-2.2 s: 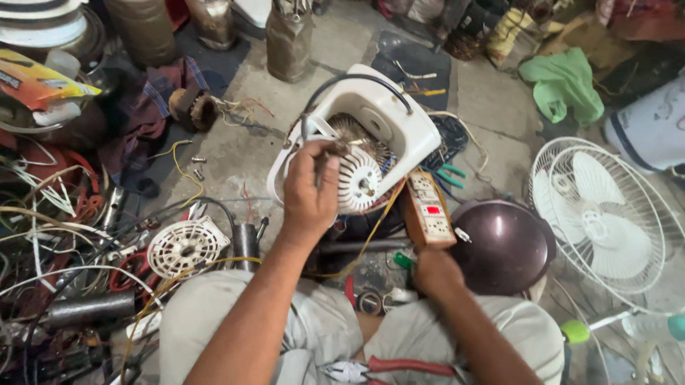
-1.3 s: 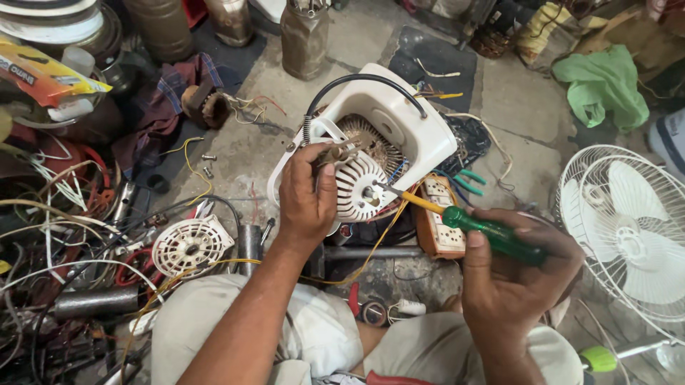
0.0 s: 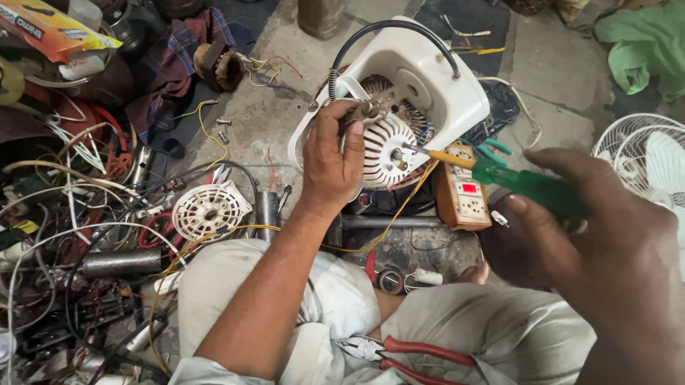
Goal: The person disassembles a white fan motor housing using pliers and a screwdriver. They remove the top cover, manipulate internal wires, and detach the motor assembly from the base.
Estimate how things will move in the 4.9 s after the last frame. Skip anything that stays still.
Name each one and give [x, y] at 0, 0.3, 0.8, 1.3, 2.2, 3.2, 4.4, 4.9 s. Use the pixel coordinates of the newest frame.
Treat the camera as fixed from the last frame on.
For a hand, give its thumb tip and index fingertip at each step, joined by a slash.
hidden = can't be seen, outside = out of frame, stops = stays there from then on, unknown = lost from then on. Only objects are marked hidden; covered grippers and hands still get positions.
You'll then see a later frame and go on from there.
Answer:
green-handled screwdriver: [492, 173] [490, 183] [487, 172] [495, 147] [505, 149] [514, 149] [479, 185] [466, 192]
white vented motor cover: [380, 151] [380, 151] [373, 153] [369, 125] [389, 131] [371, 129] [363, 135] [359, 134]
small metal linkage piece: [371, 108] [377, 108] [373, 101] [300, 117] [240, 130] stops
left hand: [357, 123]/[352, 107] [358, 125]/[352, 106] [354, 119]/[347, 96] [227, 116]/[226, 124] [421, 163]/[415, 120] [422, 145]/[425, 123] [394, 162]/[380, 132] [393, 162]/[380, 139]
right hand: [519, 205]/[536, 166] [527, 205]/[537, 169] [518, 193]/[528, 168] [520, 173]/[529, 166] [528, 164]/[544, 133] [544, 170]/[560, 139] [517, 204]/[540, 184] [496, 203]/[524, 194]

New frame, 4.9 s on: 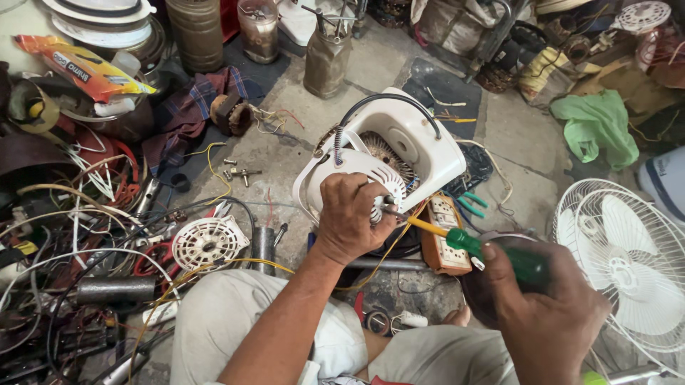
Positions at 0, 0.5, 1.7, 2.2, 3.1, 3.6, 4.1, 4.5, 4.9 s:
green-handled screwdriver: [460, 240] [456, 238] [377, 291] stops
white vented motor cover: [364, 184] [363, 182] [368, 188] [353, 192] [358, 180] [390, 201] [475, 230] [451, 272] [428, 273]
fan motor assembly with white front plate and handle: [310, 186] [311, 182] [315, 184] [323, 196] [331, 186] [349, 181] [358, 184] stops
left hand: [393, 210]/[382, 189] [393, 212]/[381, 197] [390, 217]/[387, 197] [246, 126]/[246, 133] [319, 151]/[323, 150] [318, 155]/[318, 148] [320, 154]/[320, 148] stops
right hand: [487, 250]/[510, 243] [479, 260]/[490, 227] [385, 229]/[412, 178] [363, 227]/[407, 173] [360, 224]/[411, 166] [426, 242]/[472, 182] [542, 236]/[507, 209] [493, 266]/[471, 251] [471, 271]/[458, 258]

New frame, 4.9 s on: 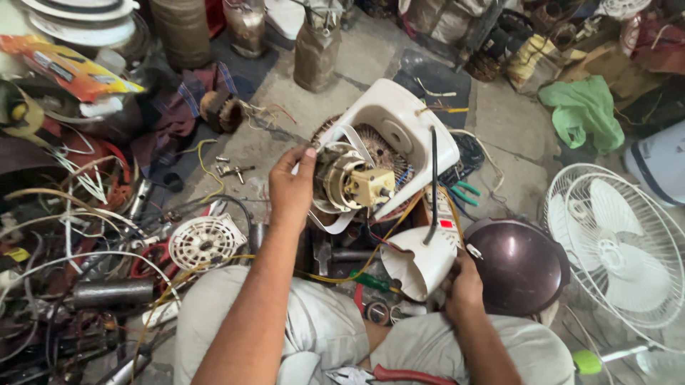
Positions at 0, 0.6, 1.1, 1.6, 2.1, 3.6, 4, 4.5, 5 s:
white vented motor cover: [421, 262] [384, 263] stops
fan motor assembly with white front plate and handle: [349, 182] [348, 181] [349, 180] [348, 180] [348, 181] [366, 191] [364, 192] [364, 193] [371, 198]
left hand: [311, 152]/[310, 148] [311, 152]/[309, 146] [311, 151]/[310, 146] [307, 150]/[311, 149] [309, 151]/[312, 151] [339, 162]/[342, 150] [336, 161]/[342, 149] [325, 158]/[333, 149] [334, 160]/[333, 170]
right hand: [462, 259]/[450, 247] [464, 256]/[463, 246] [458, 254]/[459, 246] [454, 253]/[455, 246] [454, 252]/[456, 244] [376, 224]/[403, 197] [375, 222]/[402, 196] [375, 222]/[402, 198] [384, 232]/[406, 205]

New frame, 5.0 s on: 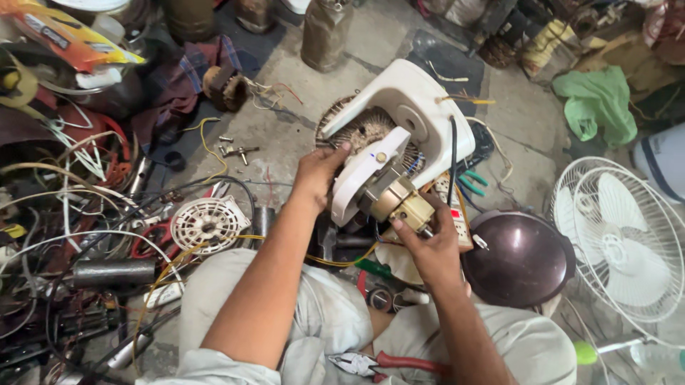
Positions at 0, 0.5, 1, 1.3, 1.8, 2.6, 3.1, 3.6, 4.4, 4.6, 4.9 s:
fan motor assembly with white front plate and handle: [383, 188] [386, 189] [385, 190] [385, 191] [386, 190] [387, 187] [372, 170] [375, 171] [390, 176] stops
left hand: [345, 146]/[343, 157] [340, 148]/[349, 147] [342, 140]/[341, 150] [337, 143]/[349, 137] [337, 145]/[343, 143] [332, 142]/[339, 136] [320, 153]/[319, 166] [344, 174]/[334, 172] [368, 195]/[362, 152] [378, 200]/[376, 157] [386, 202]/[374, 161]
right hand: [396, 224]/[419, 196] [397, 225]/[421, 197] [396, 225]/[420, 199] [396, 226]/[420, 200] [397, 225]/[421, 199] [397, 223]/[420, 195] [411, 169]/[425, 146] [413, 157]/[422, 140] [382, 237]/[417, 191] [380, 237]/[425, 193] [401, 218]/[426, 181]

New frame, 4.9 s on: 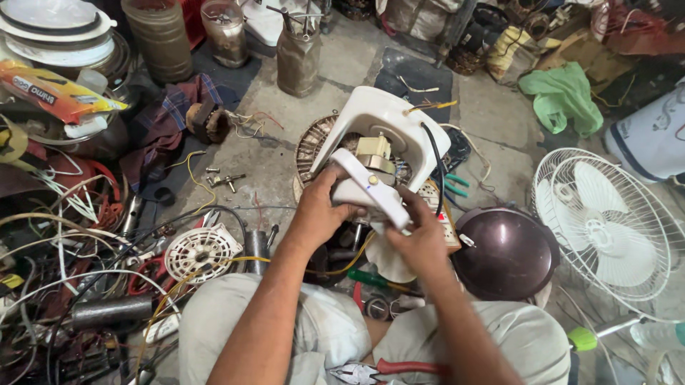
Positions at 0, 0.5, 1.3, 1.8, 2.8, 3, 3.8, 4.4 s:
green-handled screwdriver: [370, 279] [370, 279] [370, 279] [361, 290] [433, 242] [432, 241] [435, 228] [436, 221]
fan motor assembly with white front plate and handle: [368, 184] [373, 191] [381, 185] [385, 186] stops
left hand: [365, 211]/[349, 174] [358, 189]/[347, 159] [368, 201]/[354, 162] [372, 205]/[356, 167] [371, 205]/[371, 157] stops
right hand: [381, 225]/[401, 187] [407, 202]/[423, 176] [393, 324]/[389, 308] [370, 298]/[369, 286] [437, 256]/[437, 238] [437, 252]/[437, 233] [450, 238]/[438, 222] [444, 236]/[443, 212]

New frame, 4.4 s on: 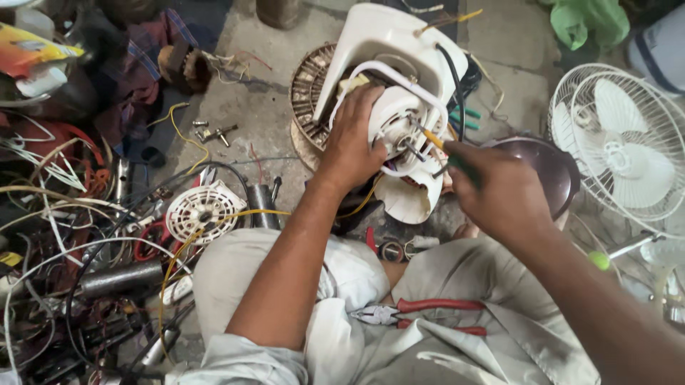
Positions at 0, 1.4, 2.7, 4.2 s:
green-handled screwdriver: [449, 153] [465, 156] [463, 162] [431, 118]
right hand: [459, 168]/[458, 142] [483, 179]/[487, 160] [475, 183]/[491, 158] [409, 121]/[423, 114]

